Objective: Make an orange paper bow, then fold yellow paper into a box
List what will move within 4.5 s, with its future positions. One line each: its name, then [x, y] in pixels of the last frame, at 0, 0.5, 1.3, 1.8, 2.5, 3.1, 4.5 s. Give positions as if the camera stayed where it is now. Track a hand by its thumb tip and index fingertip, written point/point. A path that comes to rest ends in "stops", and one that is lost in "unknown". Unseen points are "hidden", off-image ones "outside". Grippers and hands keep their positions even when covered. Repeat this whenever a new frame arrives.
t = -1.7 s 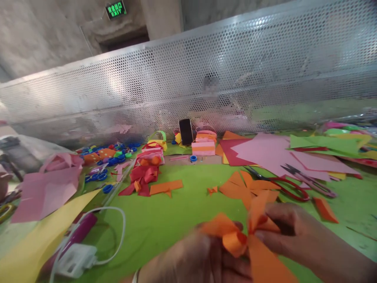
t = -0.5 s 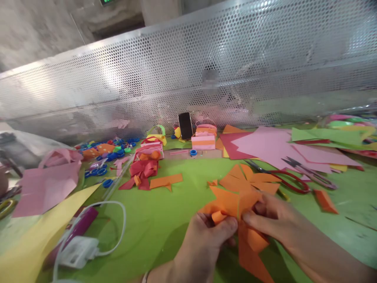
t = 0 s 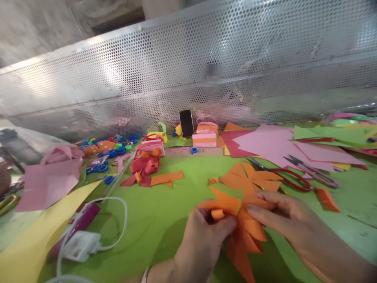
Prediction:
orange paper bow: [240, 218] [240, 223] [239, 230] [237, 226] [240, 222] [239, 221] [233, 236]
left hand: [248, 217]/[237, 213] [242, 224]/[231, 214] [245, 228]/[227, 213] [245, 229]/[238, 221] [245, 222]/[242, 215] [248, 222]/[243, 209] [240, 215]/[243, 229]
right hand: [244, 202]/[243, 206] [246, 210]/[236, 195] [244, 216]/[241, 225] [249, 215]/[243, 224] [256, 232]/[250, 239] [262, 239]/[243, 242] [266, 252]/[244, 247]

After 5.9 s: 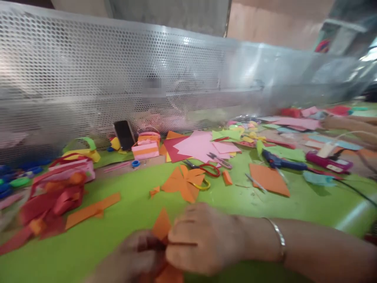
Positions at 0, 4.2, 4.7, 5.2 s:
orange paper bow: [165, 248] [164, 230] [155, 217] [159, 225]
left hand: [169, 266]/[166, 263] [162, 236]/[177, 232] [160, 224]/[161, 234] [158, 229]/[158, 242]

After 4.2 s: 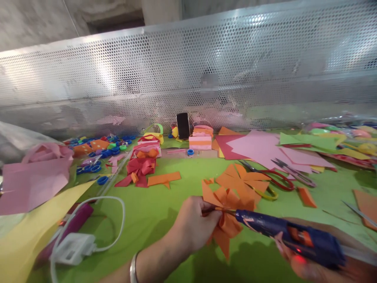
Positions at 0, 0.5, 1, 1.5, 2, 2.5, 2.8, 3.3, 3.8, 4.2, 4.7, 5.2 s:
orange paper bow: [223, 212] [211, 198] [218, 206] [220, 218] [222, 223] [221, 222] [222, 223] [220, 214] [220, 210] [216, 205] [212, 200] [210, 194]
left hand: [220, 217]/[236, 220] [217, 206]/[214, 215] [217, 209]/[217, 220] [215, 216]/[211, 222] [215, 215]/[212, 225] [215, 216]/[211, 223] [214, 215]/[212, 222] [218, 214]/[218, 223] [223, 213]/[227, 214] [219, 197]/[219, 202] [214, 198]/[217, 197] [216, 193]/[215, 189]

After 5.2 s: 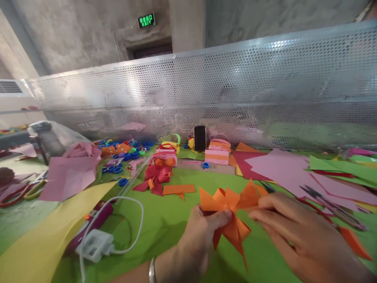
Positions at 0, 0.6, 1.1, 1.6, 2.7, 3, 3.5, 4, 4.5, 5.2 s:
orange paper bow: [232, 212] [241, 216] [242, 218] hidden [254, 205] [252, 207] [245, 227] [242, 226] [244, 228] [246, 232]
left hand: [241, 213]/[237, 207] [248, 220]/[244, 215] [253, 225]/[255, 216] [213, 198]/[208, 190] [226, 210]/[226, 203] [220, 190]/[218, 189] [242, 224]/[246, 230] [239, 223]/[243, 224] [242, 224]/[245, 227] [254, 237]/[243, 227]
right hand: [255, 213]/[249, 223] [243, 214]/[241, 219] [249, 219]/[249, 231] unknown

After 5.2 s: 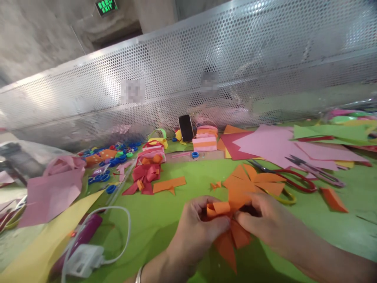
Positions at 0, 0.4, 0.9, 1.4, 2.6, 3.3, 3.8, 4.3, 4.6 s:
orange paper bow: [232, 218] [233, 217] [234, 217] [237, 224] [228, 209] [218, 207] [211, 204] [218, 209] [221, 211]
pink-handled scissors: [313, 170] [313, 170] [313, 170] [313, 170] [313, 170] [313, 170] [307, 161] [302, 154] [276, 204]
flat orange petal-shaped paper cutout: [254, 181] [254, 181] [254, 181] [254, 181] [254, 181] [254, 186] [249, 189] stops
left hand: [237, 223]/[228, 213] [239, 219]/[225, 213] [242, 225]/[228, 212] [249, 232]/[231, 212] [235, 215]/[224, 205] [229, 205]/[224, 199] [223, 201]/[217, 195] [228, 207]/[223, 201] [233, 212]/[228, 207]
right hand: [235, 216]/[241, 222] [237, 215]/[244, 220] [240, 218]/[242, 221] [239, 229]/[241, 226] [231, 213]/[235, 216] [251, 177]/[247, 181] unknown

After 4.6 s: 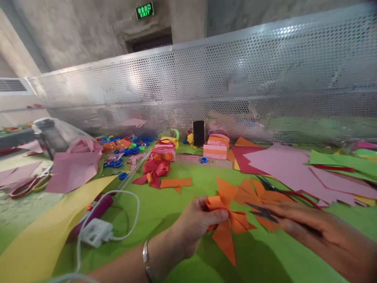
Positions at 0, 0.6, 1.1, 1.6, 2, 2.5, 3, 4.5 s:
orange paper bow: [227, 214] [234, 221] [233, 217] [233, 219] [232, 219] [233, 218] [235, 225] [256, 230]
pink-handled scissors: [282, 220] [276, 226] [265, 224] [262, 224] [260, 225] [263, 225] [275, 223] [345, 181]
left hand: [240, 215]/[234, 212] [244, 221]/[232, 216] [238, 221]/[238, 212] [239, 221]/[239, 215] [240, 221]/[238, 216] [243, 222]/[240, 217] [246, 229]/[234, 213] [241, 214]/[238, 210]
right hand: [271, 218]/[253, 208] [263, 221]/[251, 219] [256, 228]/[243, 219] [256, 228]/[247, 220] [255, 228]/[246, 221] [254, 226]/[248, 223] [251, 228]/[250, 227] [255, 231]/[256, 236]

